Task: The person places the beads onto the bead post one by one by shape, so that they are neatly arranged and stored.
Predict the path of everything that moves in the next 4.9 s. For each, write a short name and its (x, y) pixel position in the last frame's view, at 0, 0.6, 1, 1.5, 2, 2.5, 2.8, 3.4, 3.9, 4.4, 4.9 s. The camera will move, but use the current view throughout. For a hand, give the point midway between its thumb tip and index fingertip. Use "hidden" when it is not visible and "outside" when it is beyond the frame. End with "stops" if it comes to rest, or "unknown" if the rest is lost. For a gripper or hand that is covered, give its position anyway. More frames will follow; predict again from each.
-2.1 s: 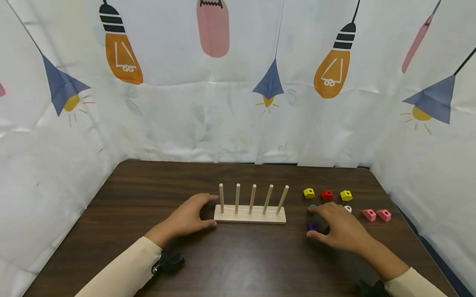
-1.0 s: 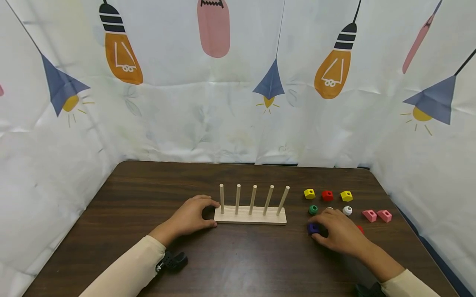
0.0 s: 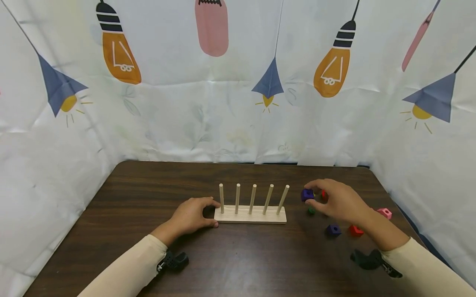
purple square bead: (307, 195) (298, 180) (287, 179) (273, 179) (259, 179) (248, 179) (241, 179) (229, 178) (222, 181) (221, 181) (220, 188)
right hand: (301, 199) (292, 183) (279, 183) (264, 183) (250, 184) (239, 183) (233, 182) (220, 182) (213, 185) (211, 184) (212, 189)

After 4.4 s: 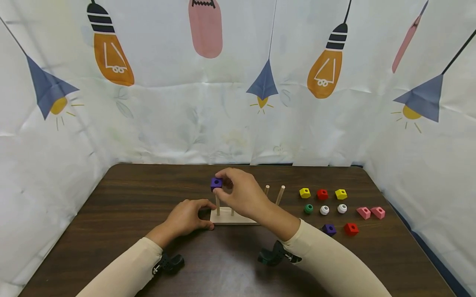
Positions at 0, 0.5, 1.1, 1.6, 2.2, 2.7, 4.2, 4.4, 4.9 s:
purple square bead: (216, 183) (216, 190) (217, 199) (218, 204) (217, 211) stops
right hand: (206, 186) (207, 191) (214, 191) (211, 204) (212, 212) (214, 210) (302, 218) (313, 221) (322, 230)

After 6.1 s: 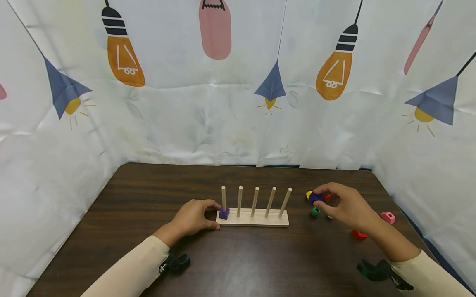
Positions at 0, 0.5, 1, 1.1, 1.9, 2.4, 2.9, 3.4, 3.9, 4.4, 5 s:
purple square bead: (316, 199) (309, 190) (299, 185) (296, 185) (275, 183) (261, 183) (251, 182) (241, 182) (230, 184) (224, 184) (223, 189)
right hand: (310, 202) (303, 194) (291, 189) (289, 189) (266, 188) (252, 187) (241, 186) (230, 186) (218, 187) (212, 186) (212, 189)

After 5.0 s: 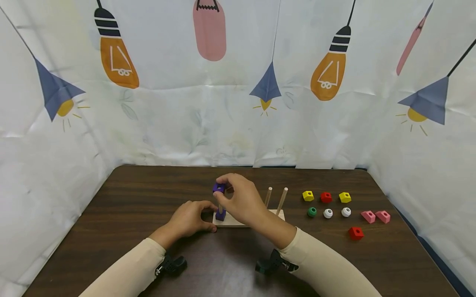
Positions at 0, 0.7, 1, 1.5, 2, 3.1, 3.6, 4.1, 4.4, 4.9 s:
purple square bead: (219, 190) (219, 203) (220, 207) (221, 210) stops
red square bead: (356, 233) (356, 233) (356, 233) (356, 233) (356, 233) (356, 233) (356, 233) (356, 234) (352, 232) (332, 219)
right hand: (207, 191) (215, 195) (214, 204) (216, 205) (230, 217) (312, 218) (341, 227) (351, 239) (347, 237) (328, 224)

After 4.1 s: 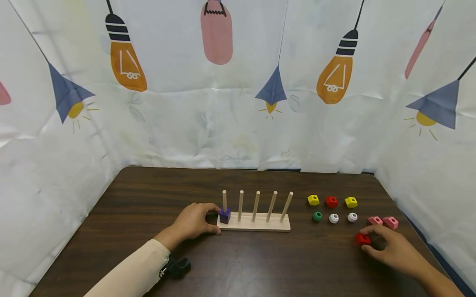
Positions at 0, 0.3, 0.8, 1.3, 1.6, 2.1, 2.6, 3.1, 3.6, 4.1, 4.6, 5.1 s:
red square bead: (363, 239) (359, 238) (338, 223) (322, 206) (317, 200) (310, 194) (300, 190) (287, 187) (275, 187) (262, 188) (252, 188) (240, 187)
right hand: (357, 245) (353, 242) (334, 228) (318, 210) (313, 203) (305, 198) (294, 194) (281, 192) (266, 193) (254, 192) (243, 192) (231, 190)

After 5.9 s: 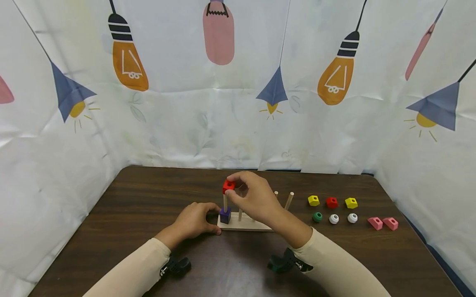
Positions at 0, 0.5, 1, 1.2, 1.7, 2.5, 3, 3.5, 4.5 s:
red square bead: (229, 186) (225, 189) (225, 196) (225, 199) (225, 207) stops
right hand: (219, 189) (215, 192) (217, 193) (221, 193) (219, 204) (238, 223) (278, 230) (309, 216) (308, 216)

